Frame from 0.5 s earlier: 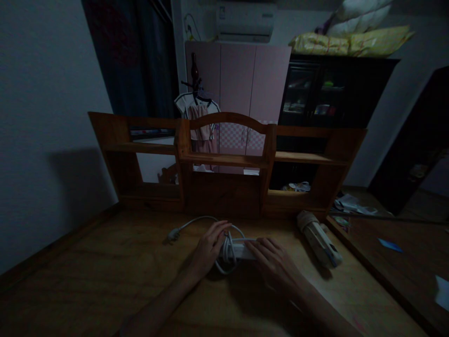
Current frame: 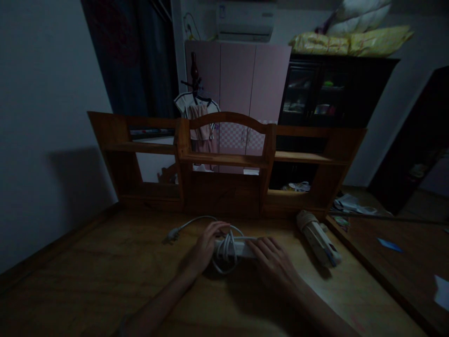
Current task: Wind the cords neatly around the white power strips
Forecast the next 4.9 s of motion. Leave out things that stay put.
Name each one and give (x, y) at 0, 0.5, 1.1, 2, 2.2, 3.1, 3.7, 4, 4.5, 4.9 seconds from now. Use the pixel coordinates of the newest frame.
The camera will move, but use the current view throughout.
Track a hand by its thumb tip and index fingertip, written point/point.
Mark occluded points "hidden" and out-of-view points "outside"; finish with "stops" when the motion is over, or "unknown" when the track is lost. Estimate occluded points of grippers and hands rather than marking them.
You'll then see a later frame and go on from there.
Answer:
white power strip with blue sockets and cord: (241, 248) (251, 227) (254, 229) (265, 225) (270, 229) (245, 264) (266, 231) (269, 234) stops
left hand: (216, 238)/(229, 226) (219, 233)/(228, 226) (228, 245)/(227, 249) (195, 215)/(199, 228) (194, 215)/(196, 227) (200, 216)/(205, 225) (211, 222)/(214, 218) (209, 221)/(213, 214) (200, 218)/(203, 214) (209, 222)/(216, 223)
right hand: (257, 259)/(245, 244) (264, 242)/(264, 228) (266, 241)/(265, 230) (272, 234)/(274, 223) (275, 231)/(272, 227) (256, 262)/(249, 262) (273, 231)/(266, 237) unknown

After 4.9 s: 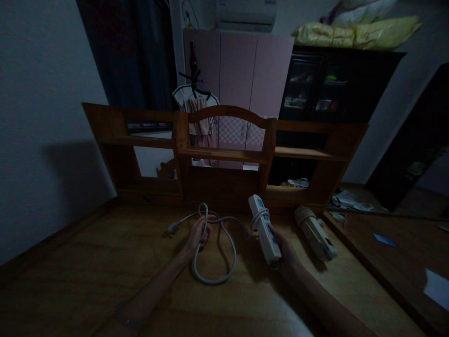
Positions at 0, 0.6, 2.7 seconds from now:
left hand: (208, 216)/(215, 217) (207, 219)/(208, 208) (213, 219)/(214, 217)

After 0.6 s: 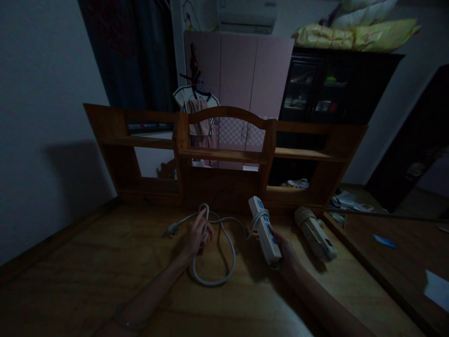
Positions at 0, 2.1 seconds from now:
left hand: (207, 219)/(208, 209) (213, 220)/(214, 217)

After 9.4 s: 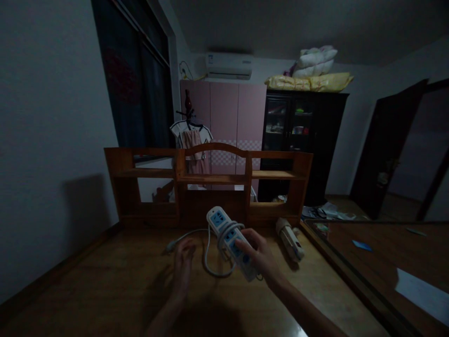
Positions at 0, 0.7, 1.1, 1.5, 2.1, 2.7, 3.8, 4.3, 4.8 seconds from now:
white power strip with blue sockets and cord: (233, 242) (234, 244) (240, 231) (235, 239) (210, 281) (216, 271) (209, 291) (225, 277) (190, 274)
left hand: (195, 244)/(197, 240) (204, 228)/(205, 228) (223, 236)/(225, 229) (210, 230)/(213, 233) (218, 235)/(221, 242) (220, 237)/(223, 242) (217, 236)/(222, 239) (225, 295)/(230, 269) (204, 267)/(200, 255)
right hand: (238, 239)/(237, 238) (246, 253)/(239, 239) (248, 240)/(246, 230) (244, 248)/(242, 236) (231, 285)/(220, 273) (229, 274)/(225, 261) (228, 296)/(221, 272) (231, 293)/(229, 272) (236, 270)/(233, 286)

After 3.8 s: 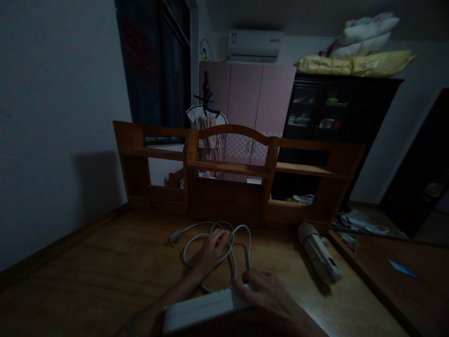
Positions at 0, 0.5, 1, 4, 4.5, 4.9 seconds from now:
white power strip with blue sockets and cord: (214, 307) (237, 296) (191, 287) (222, 259) (213, 256) (206, 242)
left hand: (229, 236)/(234, 240) (237, 327)/(245, 285) (210, 280)/(206, 260) (218, 241)/(238, 251) unknown
right hand: (238, 320)/(231, 284) (244, 321)/(242, 289) (255, 293)/(249, 312) (254, 218)/(247, 207) (241, 210)/(239, 208) (224, 210)/(224, 222)

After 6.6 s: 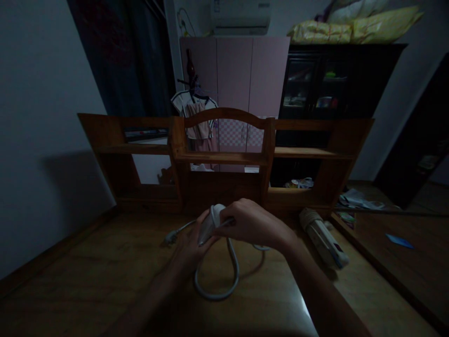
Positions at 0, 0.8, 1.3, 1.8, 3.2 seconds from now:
white power strip with blue sockets and cord: (210, 227) (226, 251) (212, 231) (207, 225) (212, 226)
left hand: (217, 235)/(210, 210) (222, 260)/(231, 241) (215, 241)/(202, 215) (214, 233)/(199, 210) (218, 236)/(205, 209)
right hand: (215, 232)/(222, 232) (230, 235)/(226, 226) (218, 202)/(211, 214) (202, 228)/(205, 200) (220, 228)/(212, 207)

